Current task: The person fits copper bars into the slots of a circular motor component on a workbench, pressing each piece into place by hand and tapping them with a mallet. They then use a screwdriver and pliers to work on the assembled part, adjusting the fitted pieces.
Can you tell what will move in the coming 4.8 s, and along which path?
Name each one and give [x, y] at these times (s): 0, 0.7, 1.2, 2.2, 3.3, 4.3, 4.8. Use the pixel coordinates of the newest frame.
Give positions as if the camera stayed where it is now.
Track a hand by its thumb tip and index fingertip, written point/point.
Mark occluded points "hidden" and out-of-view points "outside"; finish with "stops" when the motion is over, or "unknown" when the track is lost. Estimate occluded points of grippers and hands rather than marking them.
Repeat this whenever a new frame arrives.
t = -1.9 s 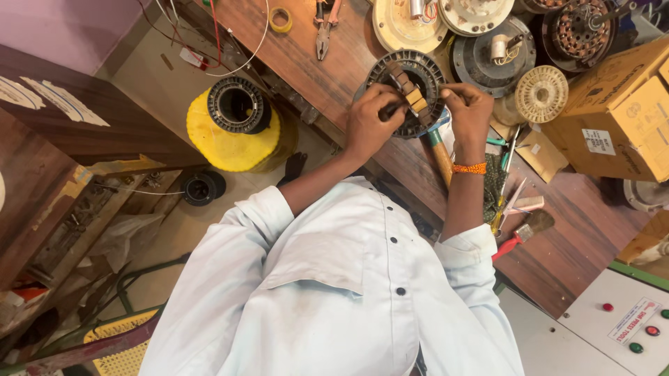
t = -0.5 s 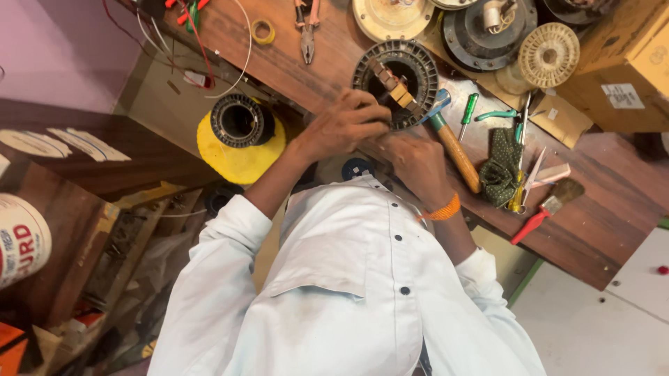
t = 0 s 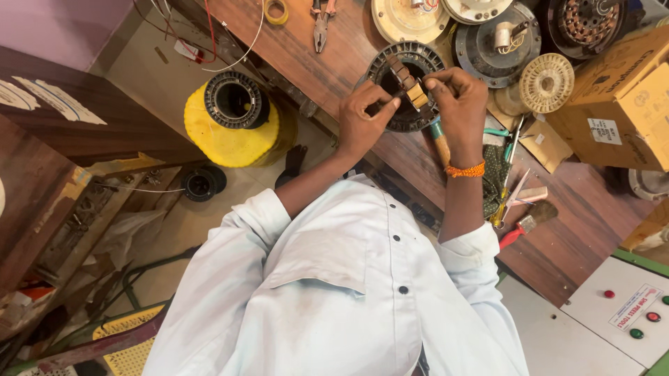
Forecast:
metal motor stator core with shaft and yellow-taped poles: [409, 84] [408, 96] [407, 94] [405, 86] [400, 95] [405, 95] [402, 102]
left hand: [396, 101]/[386, 106] [404, 103]/[420, 84] [386, 102]/[412, 82] [392, 96]/[385, 96] [392, 98]/[408, 77] [399, 102]/[401, 86] [395, 108]/[414, 94]
right hand: [426, 79]/[425, 76] [446, 112]/[445, 110] [387, 134]/[391, 133] [423, 70]/[425, 72] [383, 133]/[381, 130] [429, 88]/[430, 89] [411, 131]/[409, 126]

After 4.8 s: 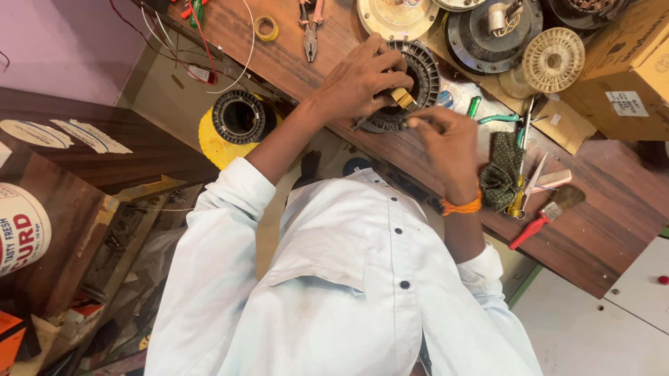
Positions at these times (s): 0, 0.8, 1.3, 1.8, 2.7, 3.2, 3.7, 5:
metal motor stator core with shaft and yellow-taped poles: [398, 94] [400, 81] [407, 81] [406, 91] [404, 79] [408, 82] [401, 92] [401, 86]
left hand: [392, 101]/[409, 84] [390, 108]/[383, 112] [399, 90]/[386, 85] [401, 97]/[413, 83] [390, 102]/[386, 104] [401, 88]/[378, 62] [398, 101]/[410, 84] [393, 104]/[391, 100]
right hand: [411, 122]/[409, 117] [418, 91]/[419, 91] [429, 81]/[429, 79] [426, 116]/[423, 110] [421, 74]/[424, 75] [436, 87]/[437, 87] [417, 134]/[414, 128] [424, 77]/[424, 78]

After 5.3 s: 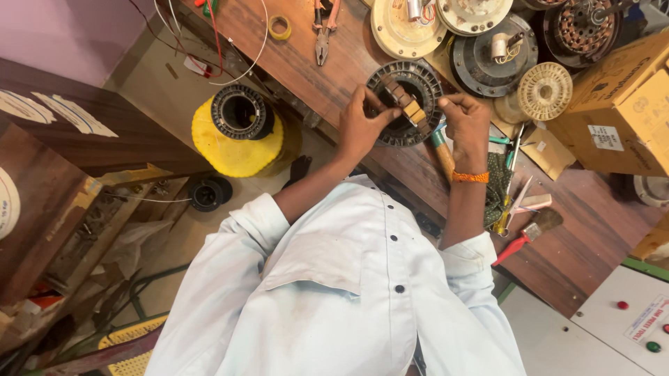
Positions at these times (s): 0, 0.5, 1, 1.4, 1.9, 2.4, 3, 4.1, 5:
metal motor stator core with shaft and yellow-taped poles: [407, 102] [400, 111] [400, 108] [403, 101] [404, 103] [402, 113] [400, 106] [411, 82] [413, 94]
left hand: [399, 111]/[380, 99] [395, 124]/[413, 107] [379, 150]/[392, 139] [394, 122]/[392, 119] [400, 111]/[377, 93] [389, 118]/[405, 101] [399, 133]/[394, 131] [401, 91]/[394, 94] [404, 116]/[398, 116]
right hand: [440, 98]/[440, 98] [430, 147]/[427, 143] [385, 154]/[386, 146] [418, 101]/[419, 101] [443, 117]/[443, 116] [389, 138]/[390, 136] [420, 124]/[422, 123] [433, 115]/[433, 111] [431, 92]/[437, 94]

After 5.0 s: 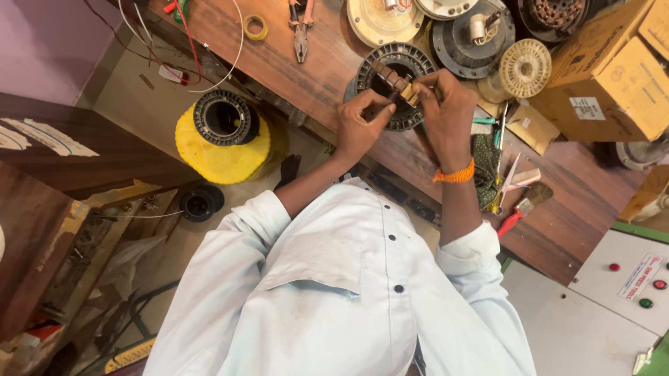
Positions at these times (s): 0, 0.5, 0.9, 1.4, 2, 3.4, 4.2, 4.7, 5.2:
left hand: [392, 108]/[386, 108] [403, 97]/[390, 72] [397, 101]/[411, 83] [388, 116]/[400, 106] [391, 102]/[385, 108] [379, 98]/[410, 82] [389, 102]/[388, 101] [396, 93]/[394, 77] [400, 102]/[417, 77]
right hand: [417, 82]/[423, 83] [426, 85]/[427, 84] [425, 109]/[426, 110] [386, 135]/[388, 132] [414, 70]/[417, 73] [387, 121]/[385, 115] [416, 65]/[420, 68] [432, 68]/[436, 71] [413, 129]/[411, 125]

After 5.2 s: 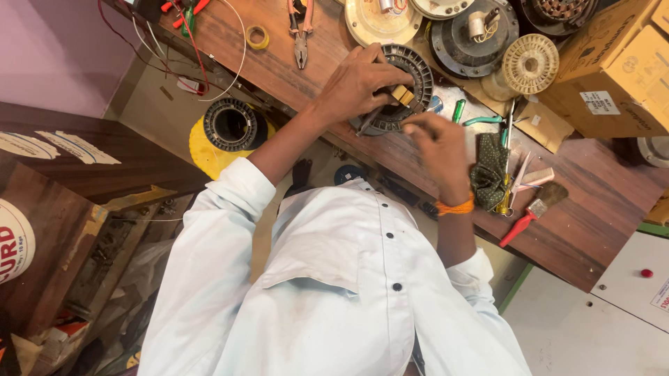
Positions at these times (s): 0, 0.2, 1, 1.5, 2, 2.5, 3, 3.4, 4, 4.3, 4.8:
left hand: [397, 104]/[411, 78] [382, 110]/[401, 102] [386, 104]/[380, 105] [390, 93]/[375, 86] [382, 98]/[405, 85] [385, 96]/[405, 82] [379, 111]/[400, 110] [389, 106]/[385, 107] [394, 91]/[382, 92] [391, 95]/[408, 75] [383, 103]/[406, 88]
right hand: [410, 129]/[408, 126] [383, 129]/[386, 130] [413, 67]/[414, 67] [428, 86]/[432, 83] [439, 125]/[438, 123] [398, 130]/[397, 123] [382, 140]/[380, 141] [411, 98]/[407, 96] [421, 67]/[422, 60] [440, 100]/[440, 93] [414, 118]/[414, 115]

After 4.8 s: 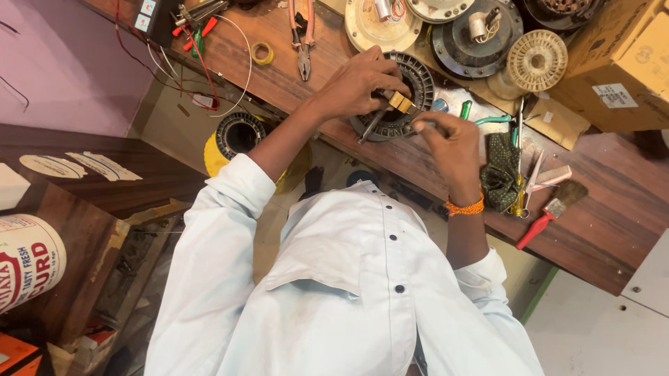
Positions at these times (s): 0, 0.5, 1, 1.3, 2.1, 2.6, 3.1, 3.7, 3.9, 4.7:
left hand: [386, 110]/[407, 94] [385, 110]/[405, 91] [385, 100]/[394, 74] [390, 141]/[389, 130] [401, 107]/[408, 87] [390, 109]/[403, 93] [397, 109]/[407, 87] [393, 113]/[386, 114] [389, 106]/[384, 114] [390, 110]/[407, 89]
right hand: [418, 124]/[417, 120] [427, 116]/[427, 113] [385, 139]/[383, 137] [394, 143]/[390, 138] [437, 90]/[439, 87] [407, 136]/[407, 132] [391, 141]/[388, 138] [412, 96]/[411, 97] [414, 77]/[416, 75] [417, 127]/[417, 124]

